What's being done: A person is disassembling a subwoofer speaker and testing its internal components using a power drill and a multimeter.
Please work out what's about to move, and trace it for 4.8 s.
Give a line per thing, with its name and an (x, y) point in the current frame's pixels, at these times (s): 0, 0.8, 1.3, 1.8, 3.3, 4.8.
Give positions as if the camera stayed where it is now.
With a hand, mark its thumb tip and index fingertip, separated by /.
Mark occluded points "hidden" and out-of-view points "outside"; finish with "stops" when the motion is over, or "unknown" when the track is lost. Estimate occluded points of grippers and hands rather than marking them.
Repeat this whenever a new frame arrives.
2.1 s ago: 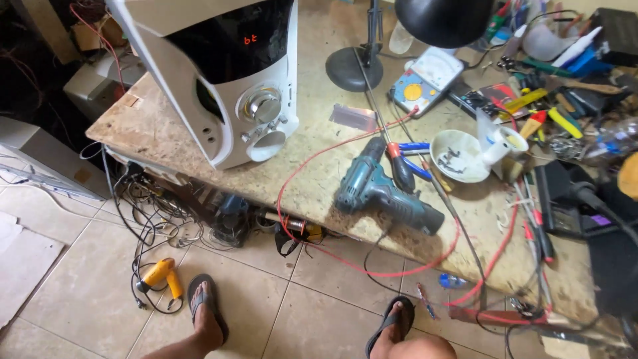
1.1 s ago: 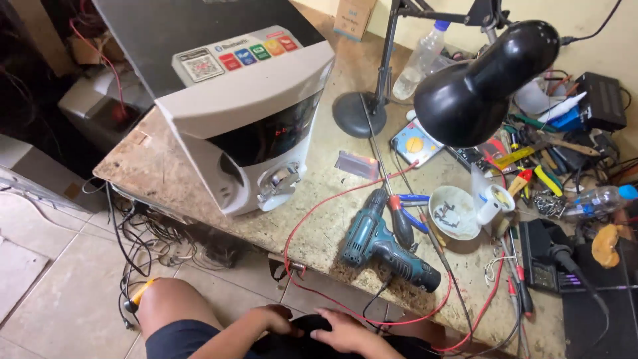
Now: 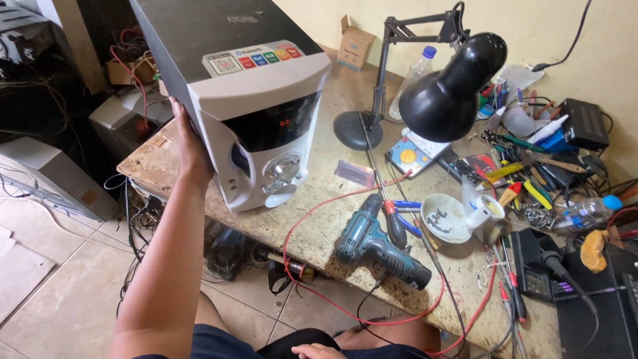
black and white subwoofer speaker: (244, 95) (218, 55) (185, 69) (202, 75) (272, 119) (305, 104)
teal cordless drill: (373, 244) (373, 244) (373, 244) (373, 244) (367, 236) (520, 294)
left hand: (176, 105)/(170, 100) outside (79, 15)/(46, 31) (124, 44)/(89, 26) (267, 205)/(265, 181) (432, 223)/(432, 218)
right hand: outside/(289, 347) (185, 111)/(184, 112) (259, 98)/(272, 65) (275, 81)/(281, 57) (386, 260)/(375, 227) (500, 294)/(489, 316)

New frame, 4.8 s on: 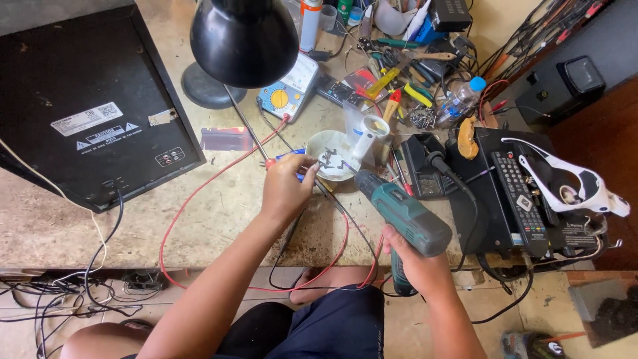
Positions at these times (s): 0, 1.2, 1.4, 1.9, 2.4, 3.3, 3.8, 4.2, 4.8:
black and white subwoofer speaker: (90, 105) (90, 105) (90, 105) (90, 105) (90, 105) (90, 105) (90, 105) (90, 105) (17, 52)
teal cordless drill: (404, 217) (287, 302) (293, 290) (236, 335) (254, 322) (231, 252) (174, 220) (180, 206) (183, 198)
small dark screw: hidden (226, 199) (216, 206) (203, 206) (215, 183) (182, 98) (165, 58) (160, 63) hidden
left hand: (319, 168)/(317, 163) (216, 188)/(216, 189) (208, 195)/(211, 198) (196, 196)/(201, 199) (207, 170)/(215, 175) (184, 118)/(191, 103) (170, 75)/(166, 56) (163, 75)/(159, 60) (94, 23)/outside
right hand: (387, 223)/(384, 247) (296, 295)/(301, 300) (301, 297)/(305, 281) (287, 293)/(274, 276) (274, 304)/(277, 272) (249, 238)/(251, 236) (216, 199)/(225, 198) (219, 189)/(225, 182) (222, 190)/(227, 179)

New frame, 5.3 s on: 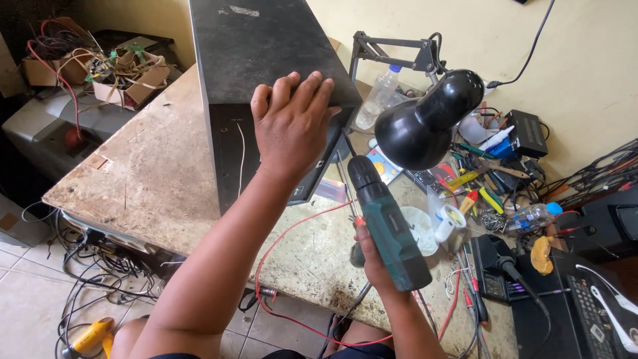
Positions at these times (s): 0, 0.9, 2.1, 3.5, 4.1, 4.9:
black and white subwoofer speaker: (269, 102) (274, 119) (274, 119) (274, 119) (274, 119) (260, 105)
teal cordless drill: (387, 224) (533, 353) (373, 356) (287, 302) (280, 273) (278, 265)
small dark screw: hidden hidden (308, 254) (244, 163) (237, 137) hidden
left hand: (340, 102)/(328, 83) (411, 236)/(405, 230) (309, 245)/(316, 242) (243, 174)/(243, 169) (233, 149)/(237, 136) (200, 85)/(244, 87)
right hand: (362, 229)/(361, 217) (517, 348)/outside outside/(358, 345) (263, 314)/(288, 282) (254, 289)/(275, 254) (255, 275)/(275, 244)

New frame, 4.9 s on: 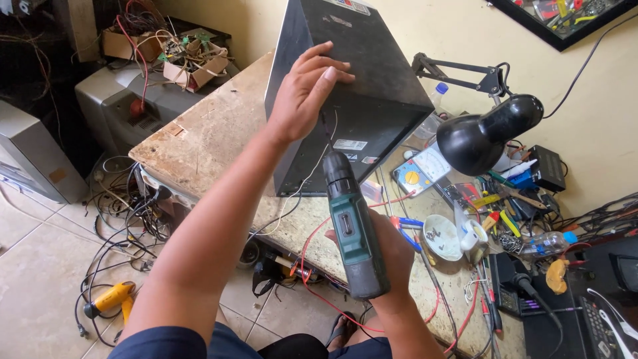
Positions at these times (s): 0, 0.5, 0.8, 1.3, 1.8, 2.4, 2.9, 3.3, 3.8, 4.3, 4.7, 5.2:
black and white subwoofer speaker: (344, 98) (343, 100) (345, 101) (344, 99) (342, 114) stops
teal cordless drill: (352, 227) (340, 229) (343, 228) (347, 219) (477, 345) outside (494, 349) (452, 330) (412, 310) (413, 244) (413, 229) (410, 220)
small dark screw: hidden hidden hidden hidden hidden hidden (441, 238) (407, 223) (394, 195) (382, 121) (379, 116) (379, 114)
left hand: (330, 71)/(352, 79) (309, 63)/(348, 85) (310, 63)/(349, 86) (315, 62)/(350, 83) (436, 214)/(434, 207) (424, 234)/(424, 224) (441, 234)/(441, 229) (406, 223)/(410, 221) (400, 199)/(400, 204) (383, 139)/(386, 132) (378, 128)/(379, 122) (378, 121)/(377, 117)
right hand: (329, 234)/(353, 209) (333, 225)/(348, 216) (331, 226)/(349, 214) (342, 224)/(360, 202) (477, 348)/(464, 335) outside/(484, 353) (478, 347)/(459, 346) (435, 335)/(419, 329) (415, 297)/(404, 294) (426, 245)/(405, 233) (380, 240)/(391, 233) (369, 231)/(392, 222)

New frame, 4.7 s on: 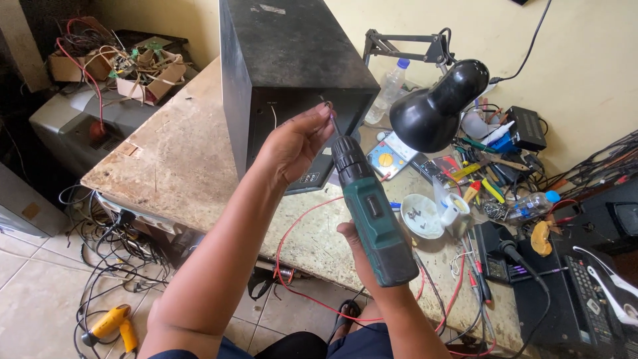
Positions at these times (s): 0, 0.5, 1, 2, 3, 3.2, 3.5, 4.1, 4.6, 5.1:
black and white subwoofer speaker: (291, 92) (291, 92) (291, 92) (295, 97) (299, 130) stops
teal cordless drill: (373, 211) (374, 202) (365, 204) (375, 191) (501, 323) (495, 325) stops
left hand: (324, 114)/(327, 106) (322, 106)/(324, 102) (306, 110)/(317, 92) (305, 85)/(311, 73) (407, 222)/(406, 205) (402, 213)/(404, 209) (407, 208)/(405, 205) (421, 218)/(415, 215) (416, 218)/(416, 218) (418, 221)/(418, 224)
right hand: (341, 228)/(352, 219) (334, 219)/(357, 207) (330, 217)/(345, 216) (362, 200)/(363, 187) (485, 326)/(477, 323) (479, 331)/(474, 323) (477, 333)/(474, 323) (481, 330)/(472, 329) (474, 330)/(471, 322) (478, 331)/(469, 333)

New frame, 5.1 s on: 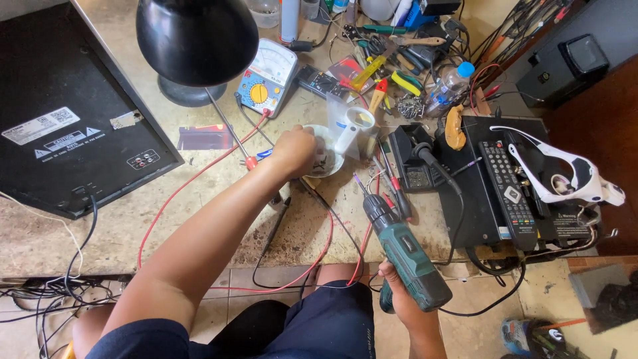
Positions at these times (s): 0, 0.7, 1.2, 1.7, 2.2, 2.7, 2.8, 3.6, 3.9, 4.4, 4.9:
black and white subwoofer speaker: (65, 112) (65, 112) (65, 112) (65, 112) (65, 112) (65, 112) (65, 112) (65, 112) (28, 101) (2, 106) outside
teal cordless drill: (405, 253) (396, 260) (322, 273) (293, 278) (241, 239) (231, 226) (232, 224) (227, 226) (224, 226) (222, 225) (278, 268)
small dark screw: hidden hidden (239, 171) (206, 188) (178, 163) (182, 156) (182, 156) (140, 160) (140, 160) hidden hidden
left hand: (313, 156)/(316, 158) (322, 148)/(321, 149) (236, 174)/(245, 167) (201, 187)/(204, 182) (177, 177)/(178, 166) (182, 170)/(177, 155) (182, 169)/(177, 154) (71, 57)/outside (18, 9)/outside (2, 10)/outside (122, 93)/(96, 64)
right hand: (386, 263)/(384, 263) (373, 271)/(373, 271) (299, 291)/(299, 280) (273, 293)/(275, 285) (251, 225)/(242, 214) (244, 210)/(236, 201) (242, 207)/(236, 200) (236, 206)/(232, 200) (236, 204)/(235, 205) (234, 202)/(234, 202) (291, 253)/(284, 229)

